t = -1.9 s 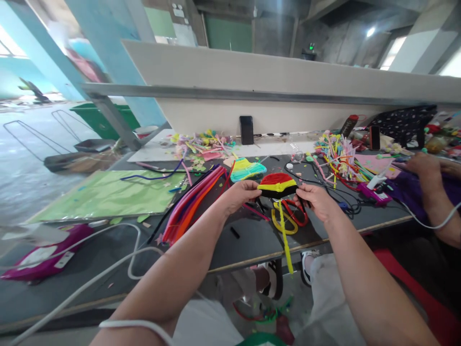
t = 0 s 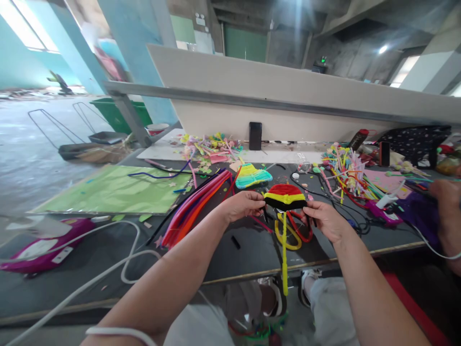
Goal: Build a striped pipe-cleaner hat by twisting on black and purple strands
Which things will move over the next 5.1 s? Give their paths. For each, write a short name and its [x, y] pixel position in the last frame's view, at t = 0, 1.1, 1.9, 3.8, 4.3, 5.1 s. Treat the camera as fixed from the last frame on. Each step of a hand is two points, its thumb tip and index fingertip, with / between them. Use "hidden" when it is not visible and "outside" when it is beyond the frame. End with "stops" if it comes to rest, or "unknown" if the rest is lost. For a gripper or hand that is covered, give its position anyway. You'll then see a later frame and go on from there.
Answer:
red, yellow and black pipe-cleaner hat: [285, 198] [286, 186] [284, 186] [291, 195] [294, 190] [283, 190]
black pipe cleaner: [167, 214] [167, 214] [167, 214] hidden [227, 169] [262, 207]
right hand: [303, 210]/[302, 207] [314, 196]/[308, 195] [306, 200]/[301, 203] [305, 204]/[308, 204] [309, 198]/[309, 201] [299, 199]/[299, 201]

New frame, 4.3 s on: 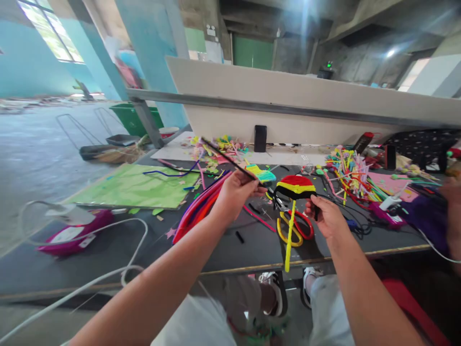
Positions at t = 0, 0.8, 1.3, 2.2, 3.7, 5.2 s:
red, yellow and black pipe-cleaner hat: [296, 188] [285, 189] [283, 194] [280, 198] [282, 205] [291, 215]
black pipe cleaner: [234, 163] [264, 202] [271, 205] [278, 203] [270, 206] [294, 210]
left hand: [262, 181]/[256, 177] [283, 206]/[278, 204] [285, 209]/[277, 206] [277, 213]/[278, 208] [279, 218]/[276, 214] [286, 223]/[290, 212]
right hand: [310, 197]/[311, 199] [301, 197]/[301, 199] [299, 199]/[295, 203] [285, 211]/[286, 218] [284, 214]/[276, 201] [315, 196]/[311, 194]

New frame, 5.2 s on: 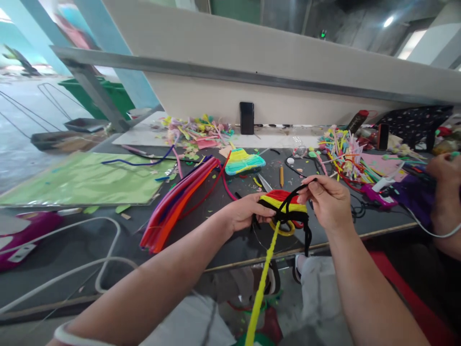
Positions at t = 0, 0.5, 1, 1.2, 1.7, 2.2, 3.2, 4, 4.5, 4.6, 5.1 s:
red, yellow and black pipe-cleaner hat: [282, 205] [283, 206] [284, 206] [282, 203] [272, 190] [267, 185] stops
black pipe cleaner: [284, 205] [288, 205] [291, 208] [288, 202] [279, 194] [274, 191] [274, 194] [272, 190] stops
left hand: [276, 214]/[281, 201] [282, 224]/[290, 202] [283, 222]/[284, 212] [281, 219]/[280, 211] [274, 205]/[269, 199] [269, 199]/[264, 195] stops
right hand: [310, 183]/[305, 181] [307, 179]/[302, 180] [313, 178]/[308, 181] [310, 182]/[309, 167] [305, 190]/[327, 164] [301, 191]/[302, 189] [283, 202]/[282, 203] [278, 194]/[278, 193] [277, 197]/[276, 197] stops

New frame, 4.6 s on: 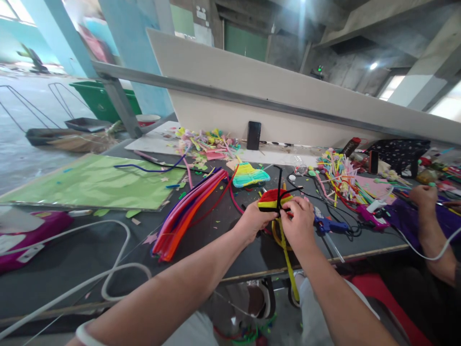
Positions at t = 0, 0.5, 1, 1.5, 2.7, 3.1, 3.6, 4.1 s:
black pipe cleaner: [279, 205] [278, 204] [279, 203] [283, 205] [285, 210] [284, 211] [281, 216] [282, 211]
left hand: [281, 215]/[274, 210] [278, 214]/[273, 210] [277, 216]/[271, 213] [273, 207]/[272, 193] [267, 210]/[271, 209] [269, 219]/[273, 221] [275, 226]/[275, 229] [274, 219]/[276, 219]

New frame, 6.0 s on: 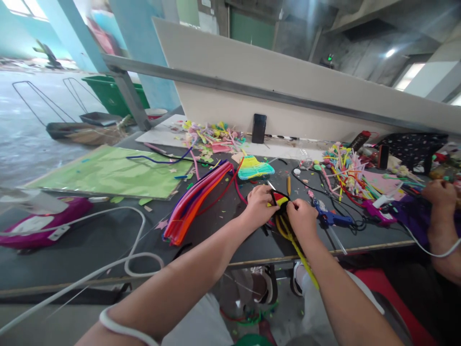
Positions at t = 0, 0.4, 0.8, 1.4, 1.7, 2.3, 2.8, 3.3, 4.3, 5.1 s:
red, yellow and black pipe-cleaner hat: [278, 200] [283, 203] [283, 195] [290, 189] [293, 189] [288, 187] [289, 187] [287, 186] stops
left hand: [280, 208]/[278, 208] [280, 215]/[281, 216] [274, 200]/[273, 201] [280, 197]/[272, 178] [282, 201]/[280, 195] [286, 205]/[285, 205] [286, 203]/[282, 206] [286, 200]/[281, 204] [284, 200]/[280, 204] [281, 198]/[277, 199]
right hand: [292, 203]/[290, 210] [297, 203]/[295, 208] [300, 198]/[297, 201] [295, 206]/[292, 198] [298, 204]/[295, 195] [292, 213]/[292, 197] [292, 207]/[296, 208] [290, 207]/[293, 208] [295, 208]/[294, 208] [336, 192]/[331, 189]

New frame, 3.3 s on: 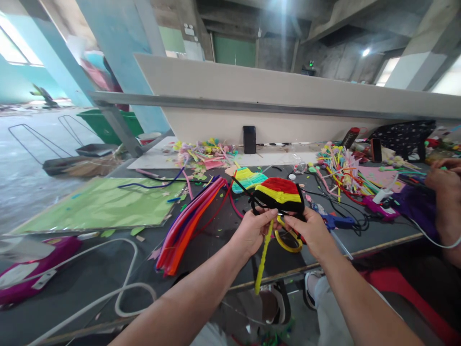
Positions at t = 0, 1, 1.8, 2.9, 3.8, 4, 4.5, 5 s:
right hand: [285, 218]/[289, 218] [289, 219]/[288, 219] [328, 196]/[324, 194] [307, 218]/[308, 227] [302, 216]/[304, 220] [302, 216]/[303, 217] [301, 215]/[306, 217] [301, 212]/[304, 218]

